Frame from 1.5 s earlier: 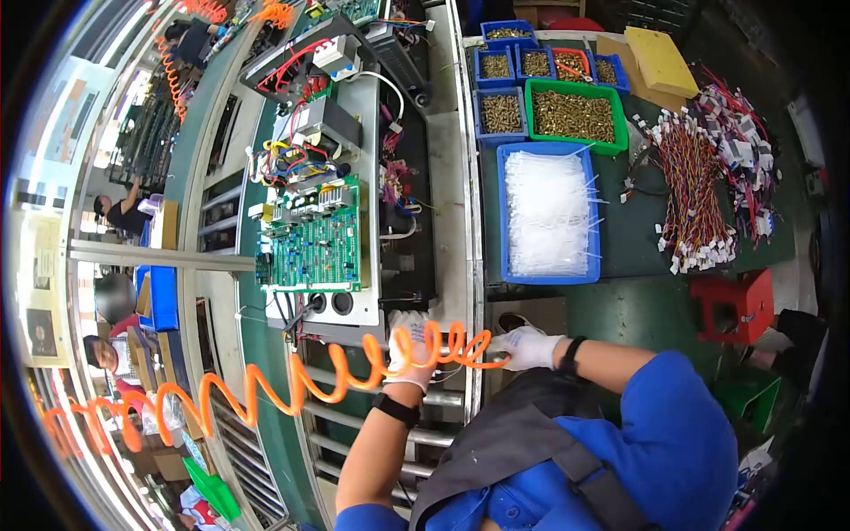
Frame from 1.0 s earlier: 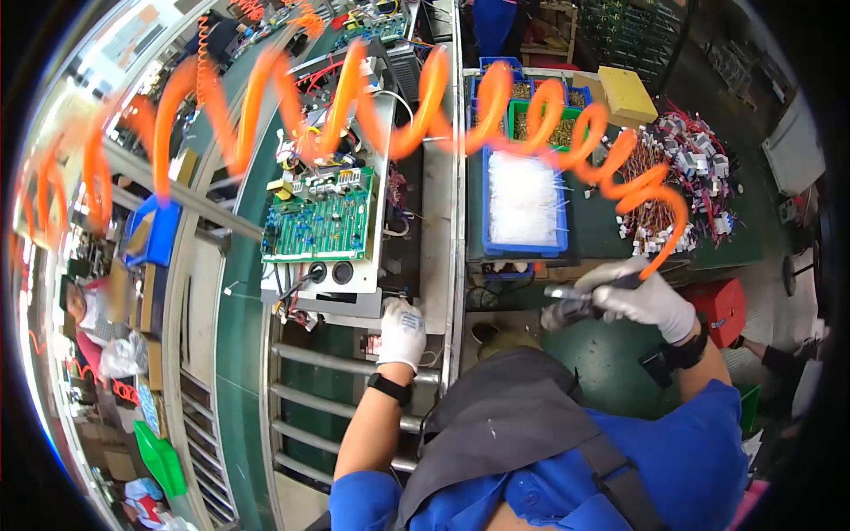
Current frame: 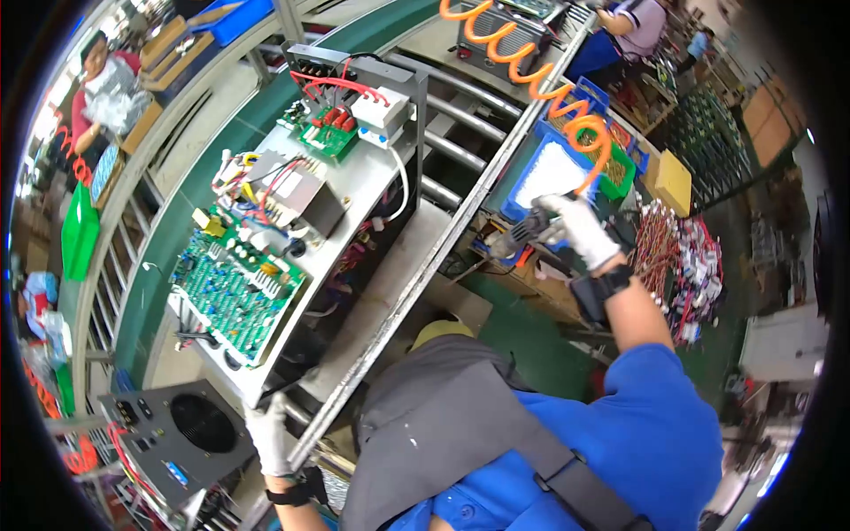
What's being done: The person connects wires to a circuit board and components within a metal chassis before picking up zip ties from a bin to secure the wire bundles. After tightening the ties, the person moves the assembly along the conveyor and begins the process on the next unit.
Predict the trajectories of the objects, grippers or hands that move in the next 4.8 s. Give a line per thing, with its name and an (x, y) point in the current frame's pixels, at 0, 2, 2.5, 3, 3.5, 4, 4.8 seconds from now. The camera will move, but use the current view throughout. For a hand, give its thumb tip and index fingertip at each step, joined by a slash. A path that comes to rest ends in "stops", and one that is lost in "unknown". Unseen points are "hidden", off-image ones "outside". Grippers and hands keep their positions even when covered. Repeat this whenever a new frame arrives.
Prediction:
pneumatic screwdriver with orange coiled hose: (521, 234) (481, 226) stops
metal chassis with circuit boards: (299, 226) (274, 288) stops
small yellow wire piece with pink tip: hidden hidden (366, 328) (366, 328) (366, 328) (366, 328) (385, 332)
left hand: (275, 397)/(258, 382) (310, 377)/(308, 378) (302, 371)/(299, 373) (304, 372)/(300, 372) (302, 372)/(300, 368) (304, 377)/(302, 373) (371, 319)/(378, 327)
right hand: (542, 202)/(537, 209) (348, 345)/(353, 343) (384, 294)/(380, 273) (384, 294)/(379, 273) (383, 294)/(379, 273) (383, 294)/(379, 273) (393, 333)/(390, 335)

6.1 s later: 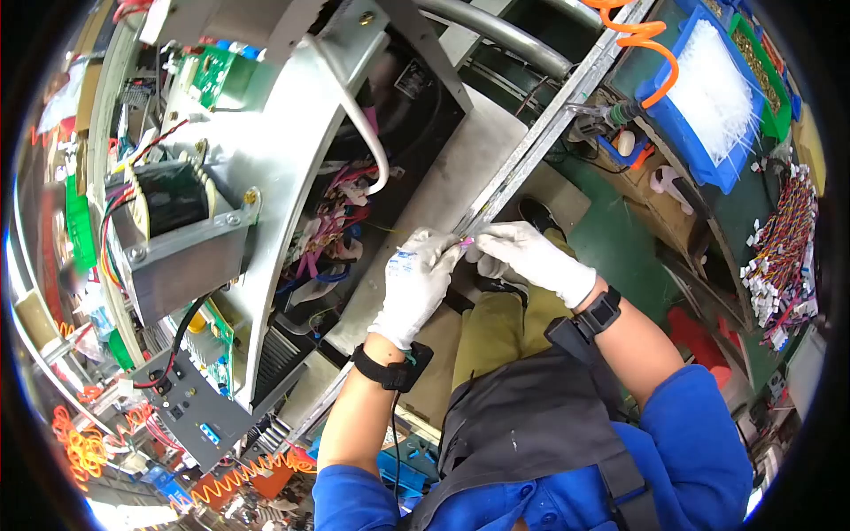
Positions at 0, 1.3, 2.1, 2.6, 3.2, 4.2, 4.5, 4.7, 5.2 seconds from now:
twisted red and black wire: (159, 138) (159, 138) (159, 138) hidden hidden (209, 60) (186, 89) (110, 164) hidden
left hand: (456, 252)/(457, 242) (413, 168)/(405, 170) (414, 168)/(404, 166) (411, 177)/(404, 178) (348, 361)/(342, 322) (158, 79)/(164, 61) (155, 34)/(152, 38) (53, 110)/(72, 94) (76, 361)/(42, 306)
right hand: (479, 244)/(474, 257) (481, 191)/(478, 168) (477, 176)/(472, 164) (462, 185)/(463, 169) (435, 87)/(426, 77) (407, 123)/(403, 96) (429, 92)/(418, 82) (387, 150)/(383, 135) (63, 234)/(98, 229)

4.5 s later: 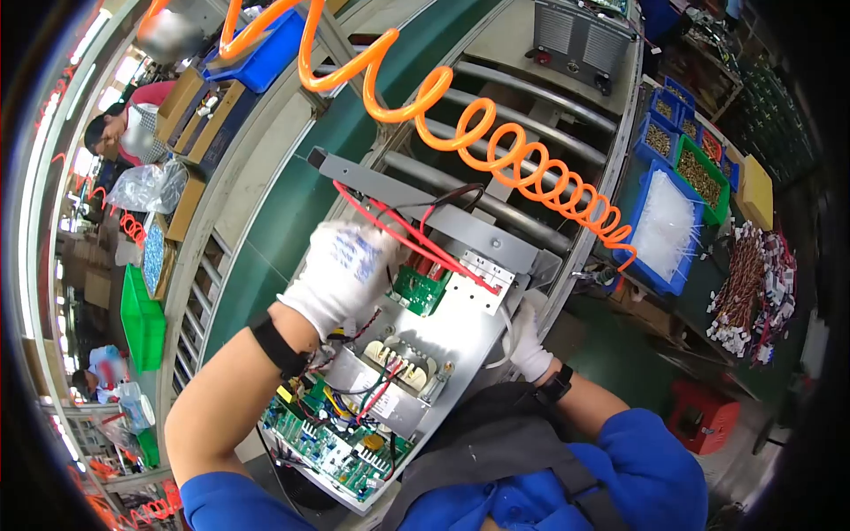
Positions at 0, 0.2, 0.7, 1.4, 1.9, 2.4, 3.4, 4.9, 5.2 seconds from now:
white sleeved cable with connector: (510, 339) (510, 339) hidden hidden (335, 266) (416, 293) (417, 294) (381, 246) (381, 246)
twisted red and black wire: (385, 285) (360, 328) hidden hidden (315, 371) stops
left hand: (395, 252)/(385, 250) (365, 294)/(360, 282) (353, 465)/(334, 429) (313, 331)/(307, 315) (292, 466)/(265, 442) (314, 488)/(298, 472) (317, 476)/(303, 461) (293, 462)/(285, 438) (317, 400)/(318, 362)
right hand: (512, 295)/(500, 286) (518, 338)/(508, 329) (390, 382)/(411, 380) (332, 321)/(330, 310) (333, 274)/(346, 268) (372, 269)/(376, 264) (375, 278)/(378, 273) (341, 418)/(309, 392) (406, 381)/(373, 352)

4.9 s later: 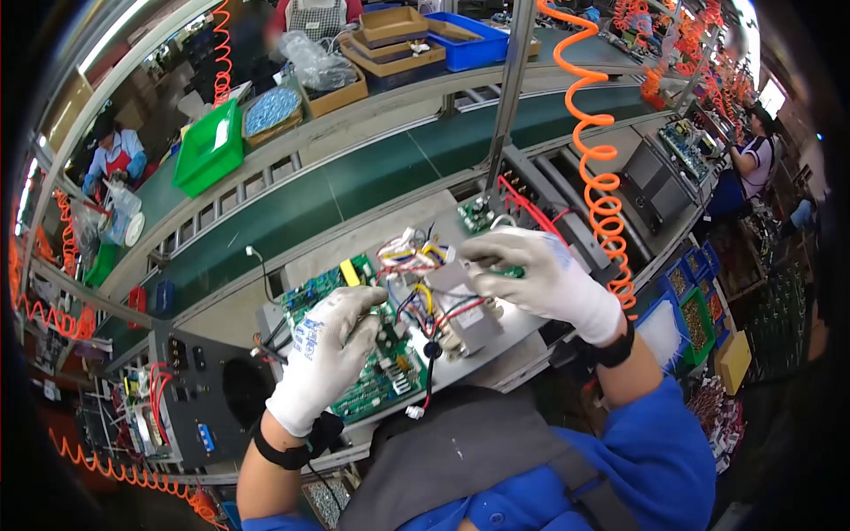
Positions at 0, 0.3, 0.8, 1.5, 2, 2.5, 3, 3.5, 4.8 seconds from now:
red and dark green wires with white connector: (458, 309) (458, 309) (443, 303) (537, 236) (486, 266) (512, 286) (521, 291) (521, 289) (486, 274)
left hand: (372, 321)/(381, 295) (429, 281)/(453, 252) (431, 282)/(433, 266) (349, 309)/(350, 275) (471, 202)/(481, 173) (286, 267)/(291, 246) (293, 320)/(298, 298) (295, 333)/(298, 314) (338, 299)/(343, 278)
right hand: (479, 286)/(463, 256) (509, 298)/(494, 268) (455, 314)/(452, 279) (609, 212)/(588, 229) (481, 225)/(471, 218) (483, 233)/(486, 253) (490, 242)/(501, 265) (490, 240)/(499, 264) (442, 263)/(438, 239)

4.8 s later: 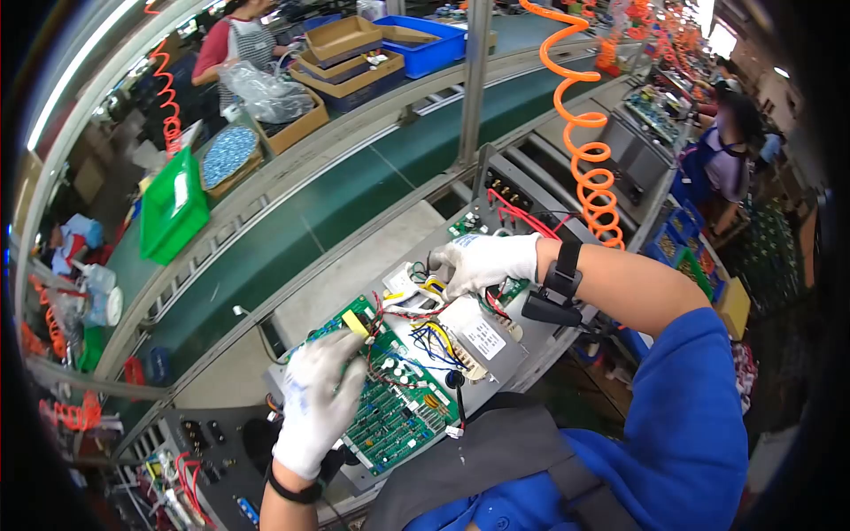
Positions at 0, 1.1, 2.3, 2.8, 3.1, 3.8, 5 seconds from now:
twisted red and black wire: (422, 313) (447, 299) (457, 294) (457, 294) (457, 294) (456, 298) (459, 273)
green wires with connector: (420, 271) (423, 258) (446, 251) (459, 263) (461, 265) (445, 271) (445, 271)
yellow and blue wire harness with white connector: (392, 301) (368, 337) (439, 330) (386, 351) stops
left hand: (356, 365)/(356, 342) (363, 418)/(356, 363) (431, 344)/(427, 303) (363, 401)/(367, 389) (358, 397)/(369, 384) (367, 405)/(368, 391) (387, 405)/(369, 395)
right hand: (450, 296)/(438, 269) (432, 243)/(420, 243) (477, 257)/(478, 250) (490, 271)/(501, 263) (492, 268)/(500, 264) (465, 251)/(451, 249) (453, 213)/(464, 213)

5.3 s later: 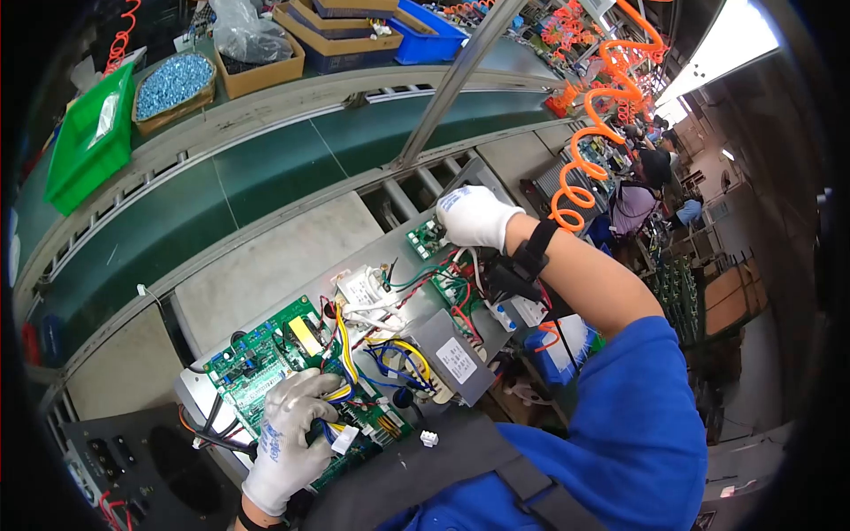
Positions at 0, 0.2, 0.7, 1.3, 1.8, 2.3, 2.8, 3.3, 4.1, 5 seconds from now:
yellow and blue wire harness with white connector: (348, 373) (348, 371) (347, 376) (348, 378) (349, 377) (346, 375) (350, 375) (349, 374) (351, 377) (320, 318)
flat white cable with connector: (372, 313) (372, 313) (372, 313) (380, 293) (421, 195) (381, 187) (421, 252) (424, 255) (430, 256) (418, 252)
left hand: (347, 432)/(328, 421) (339, 432)/(330, 422) (346, 432)/(327, 419) (319, 431)/(329, 419) (345, 431)/(328, 423) (325, 434)/(327, 423) (327, 431)/(324, 422) (322, 432)/(324, 421) (339, 434)/(322, 422) (321, 309)/(310, 290)
right hand: (456, 232)/(456, 228) (454, 234)/(456, 226) (452, 235)/(453, 226) (395, 266)/(395, 245) (470, 121)/(469, 115) (377, 104)/(361, 92) (431, 214)/(434, 209) (439, 216)/(437, 214) (431, 222)/(435, 215) (419, 203)/(408, 168)

